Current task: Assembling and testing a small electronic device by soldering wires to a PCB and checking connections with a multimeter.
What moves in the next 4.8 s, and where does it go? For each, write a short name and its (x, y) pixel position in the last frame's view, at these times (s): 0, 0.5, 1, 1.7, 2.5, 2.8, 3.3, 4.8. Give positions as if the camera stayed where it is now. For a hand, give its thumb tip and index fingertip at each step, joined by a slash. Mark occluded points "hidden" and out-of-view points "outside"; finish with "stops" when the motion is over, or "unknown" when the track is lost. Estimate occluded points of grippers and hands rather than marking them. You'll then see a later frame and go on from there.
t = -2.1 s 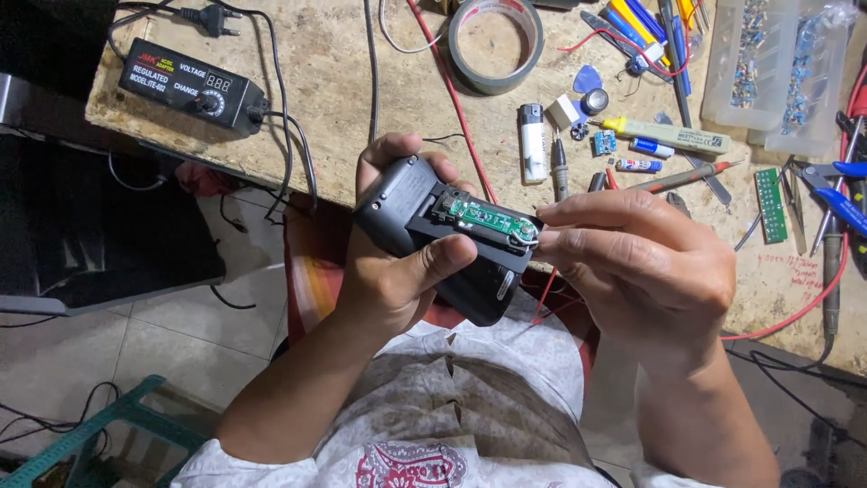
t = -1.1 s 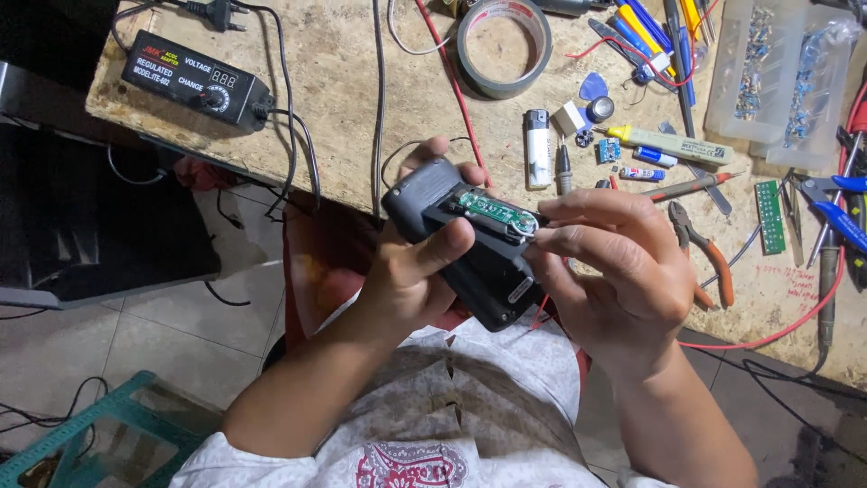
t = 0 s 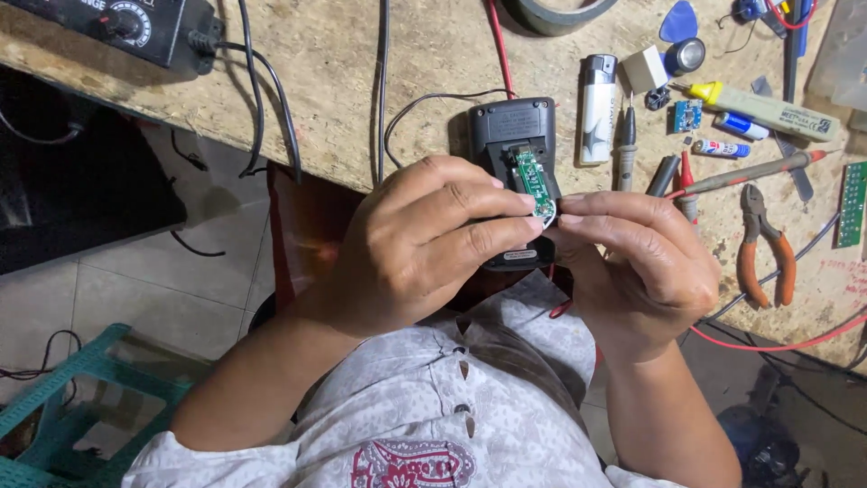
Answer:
left hand: (518, 233)/(539, 224) (538, 223)/(540, 196) (535, 225)/(539, 191) (528, 223)/(541, 195) (541, 219)/(551, 191) (541, 229)/(557, 201) (527, 215)/(550, 195) (532, 209)/(535, 187)
right hand: (561, 217)/(570, 223) (566, 212)/(573, 218) (547, 212)/(570, 210) (534, 227)/(554, 222) (553, 225)/(551, 220) (557, 218)/(539, 209) (539, 216)/(530, 210) (553, 200)/(575, 187)

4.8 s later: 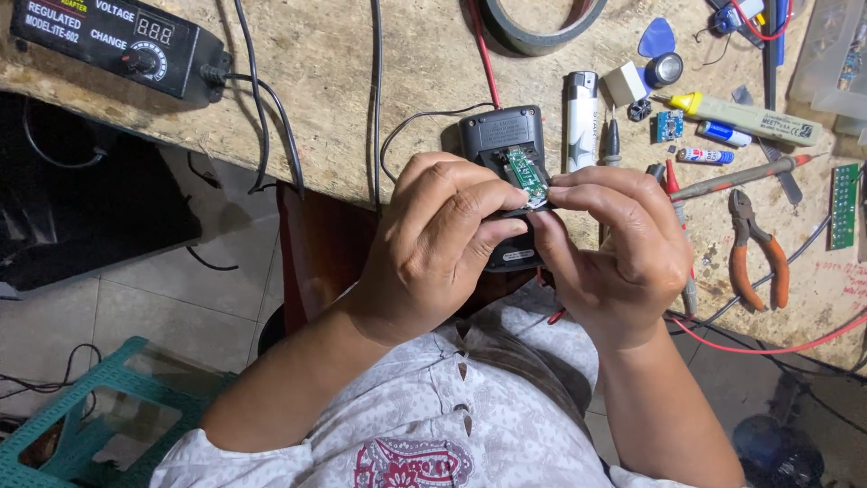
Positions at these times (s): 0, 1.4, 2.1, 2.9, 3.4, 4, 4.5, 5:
black digital multimeter with attached circuit board: (507, 187) (505, 185) (503, 186) (502, 181) (500, 181) (518, 209) (490, 248) (509, 277)
left hand: (518, 215)/(520, 194) (503, 213)/(514, 208) (483, 191)/(476, 155) (489, 165)/(500, 142) (465, 199)/(458, 138) (528, 265)/(466, 133) (526, 332)/(467, 166) (513, 322)/(497, 281)
right hand: (540, 207)/(560, 194) (532, 232)/(548, 223) (584, 209)/(585, 178) (563, 182)/(543, 161) (587, 183)/(553, 158) (644, 221)/(570, 176) (610, 215)/(588, 151) (597, 238)/(616, 215)

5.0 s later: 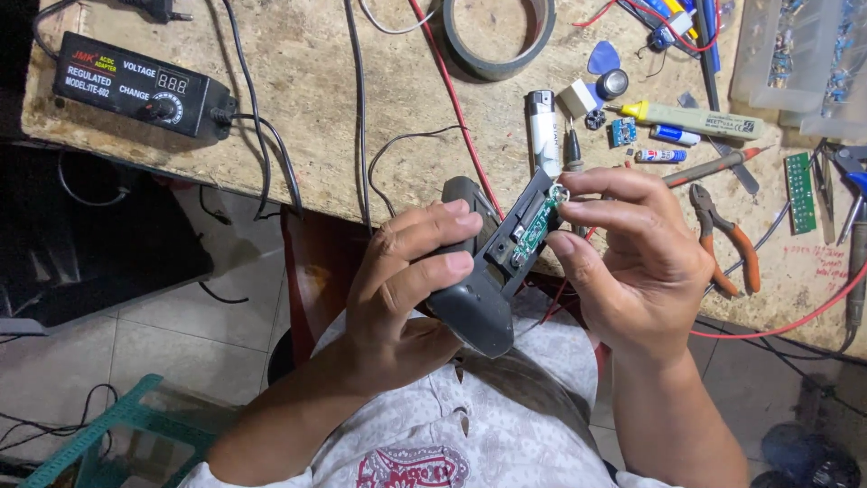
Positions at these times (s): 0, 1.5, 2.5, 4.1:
black digital multimeter with attached circuit board: (481, 268) (518, 250) (497, 248) (667, 282)
soldering iron: hidden hidden (744, 326) outside
left hand: (487, 309)/(464, 267) (533, 312)/(516, 282) (499, 290)/(510, 288) (684, 354)/(643, 242)
right hand: (557, 231)/(570, 209) outside (826, 369)/(803, 330) outside

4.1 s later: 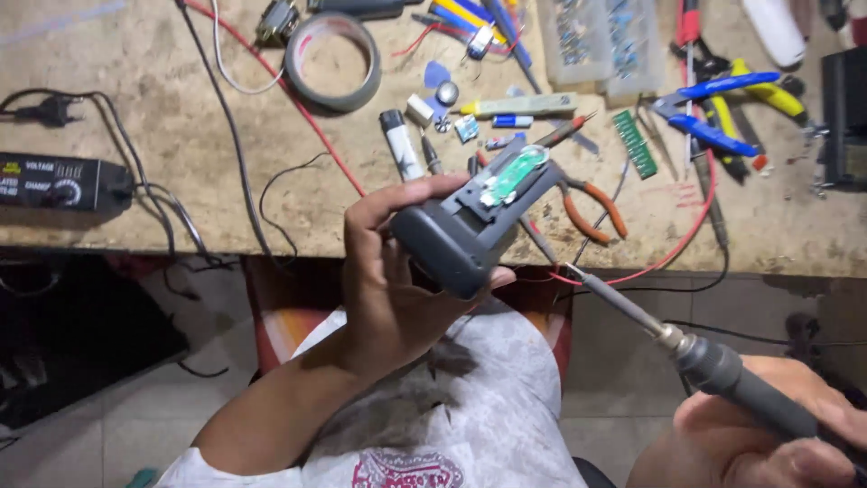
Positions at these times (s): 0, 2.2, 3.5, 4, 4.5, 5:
black digital multimeter with attached circuit board: (461, 230) (488, 245) outside outside (700, 477) (633, 435)
soldering iron: (725, 375) outside outside stops
left hand: (503, 289)/(420, 202) (505, 297)/(452, 195) unknown
right hand: (865, 431)/(830, 414) outside outside outside outside (691, 407)/(683, 364)

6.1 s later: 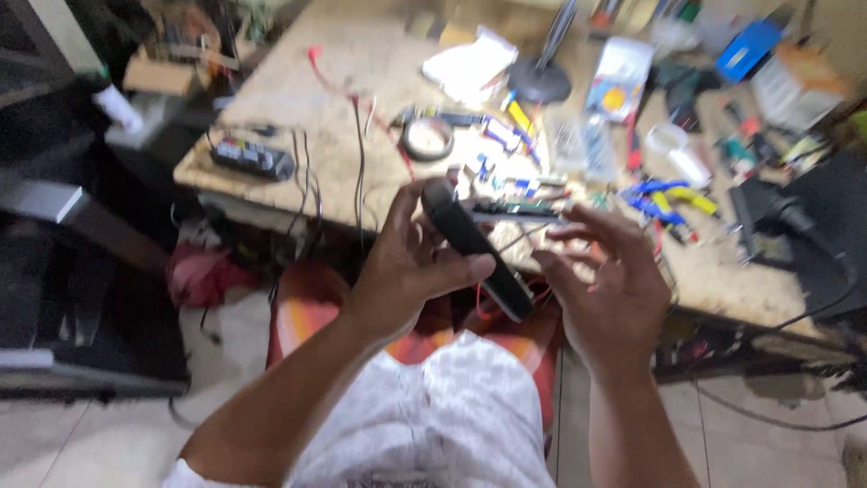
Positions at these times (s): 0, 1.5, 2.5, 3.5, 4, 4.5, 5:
black digital multimeter with attached circuit board: (477, 248) (380, 181) (378, 190) (375, 188) (376, 185) (378, 175) (382, 146)
left hand: (484, 266)/(454, 191) (373, 174)/(382, 139) (369, 212)/(384, 141) (364, 204)/(393, 136) (361, 192)/(393, 138) (373, 199)/(389, 134) (407, 155)/(363, 123)
right hand: (541, 253)/(578, 213) (443, 221)/(446, 211) (418, 217)/(429, 198) (422, 233)/(442, 214) (423, 241)/(445, 219) (428, 237)/(453, 201) (443, 254)/(450, 235)

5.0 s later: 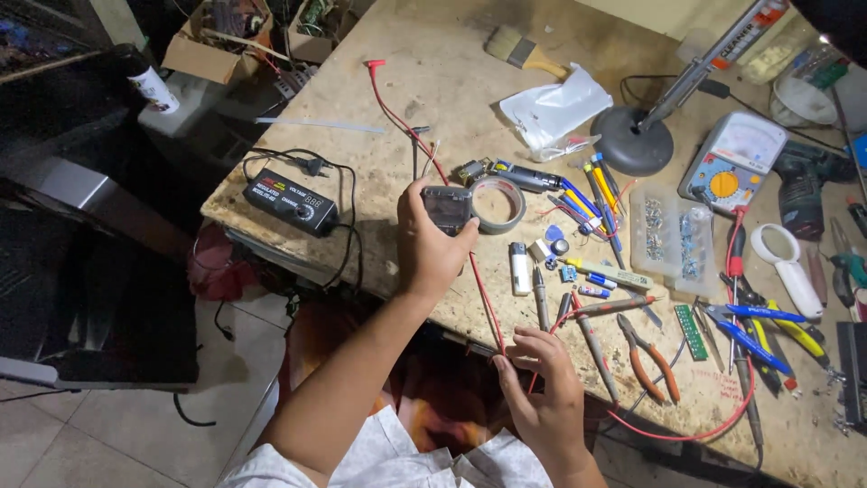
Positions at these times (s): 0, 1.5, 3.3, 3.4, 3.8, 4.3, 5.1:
black digital multimeter with attached circuit board: (447, 211) (449, 232) (449, 232) (446, 235) (455, 236) (457, 240) (498, 226)
left hand: (473, 223)/(429, 182) (582, 363)/(607, 365) (427, 229)/(397, 200) (422, 206)/(402, 196) (442, 189)/(444, 195) (441, 190)/(438, 224) (495, 174)/(497, 194)
right hand: (500, 363)/(512, 342) (714, 413)/(714, 393) unknown

